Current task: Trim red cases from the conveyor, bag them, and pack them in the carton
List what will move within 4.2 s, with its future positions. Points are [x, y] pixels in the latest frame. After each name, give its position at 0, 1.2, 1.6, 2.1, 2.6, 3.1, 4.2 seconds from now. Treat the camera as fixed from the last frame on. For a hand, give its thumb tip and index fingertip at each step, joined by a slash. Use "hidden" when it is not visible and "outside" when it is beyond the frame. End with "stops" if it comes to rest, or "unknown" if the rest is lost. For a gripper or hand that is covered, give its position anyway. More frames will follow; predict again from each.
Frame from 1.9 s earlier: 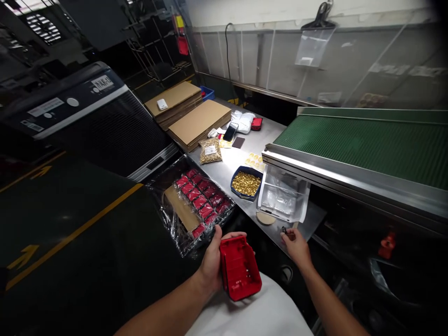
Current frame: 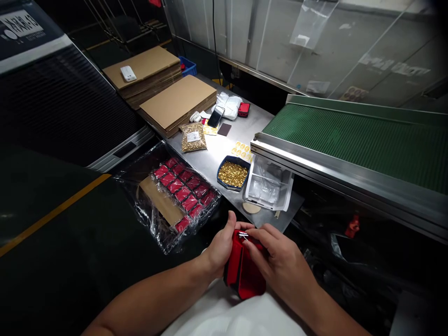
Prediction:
red and black plastic case: [244, 268] [240, 245] [241, 246] [242, 249] [243, 257] [249, 260] [266, 248]
small metal clippers: [244, 235] [236, 233] [236, 233] [238, 235] [240, 235] [256, 232] [276, 218]
left hand: [232, 211]/[254, 228] [219, 209]/[245, 210] [219, 210]/[244, 210] [221, 210]/[246, 212] [222, 210]/[249, 219] [223, 211]/[251, 222] [274, 258]/[267, 221]
right hand: [249, 243]/[243, 237] [242, 240]/[237, 239] [242, 239]/[238, 238] [246, 242]/[241, 243] [249, 244]/[240, 234] [261, 241]/[254, 229] [285, 215]/[275, 226]

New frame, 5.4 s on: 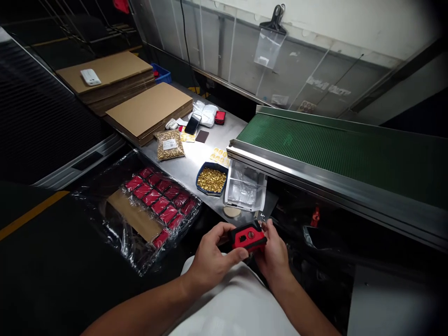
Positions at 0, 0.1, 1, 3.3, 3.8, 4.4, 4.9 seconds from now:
red and black plastic case: [249, 238] [250, 239] [250, 246] [243, 256] hidden hidden [269, 242]
small metal clippers: [265, 220] [266, 220] [267, 216] [251, 224] stops
left hand: [250, 252]/[239, 234] [248, 252]/[241, 231] [252, 261]/[243, 252] [243, 255]/[238, 227] unknown

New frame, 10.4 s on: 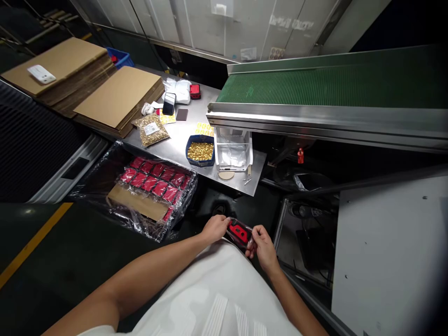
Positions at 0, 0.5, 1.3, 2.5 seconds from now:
red and black plastic case: [239, 233] [245, 219] [210, 194] [158, 207]
small clear plastic bag: [240, 236] [245, 221] [210, 196] [158, 207]
left hand: [232, 218]/[227, 228] [234, 210]/[227, 223] [198, 187]/[223, 195] [161, 206]/[157, 204]
right hand: [254, 229]/[253, 235] [264, 217]/[262, 223] [208, 208]/[211, 212] [213, 200]/[218, 200]

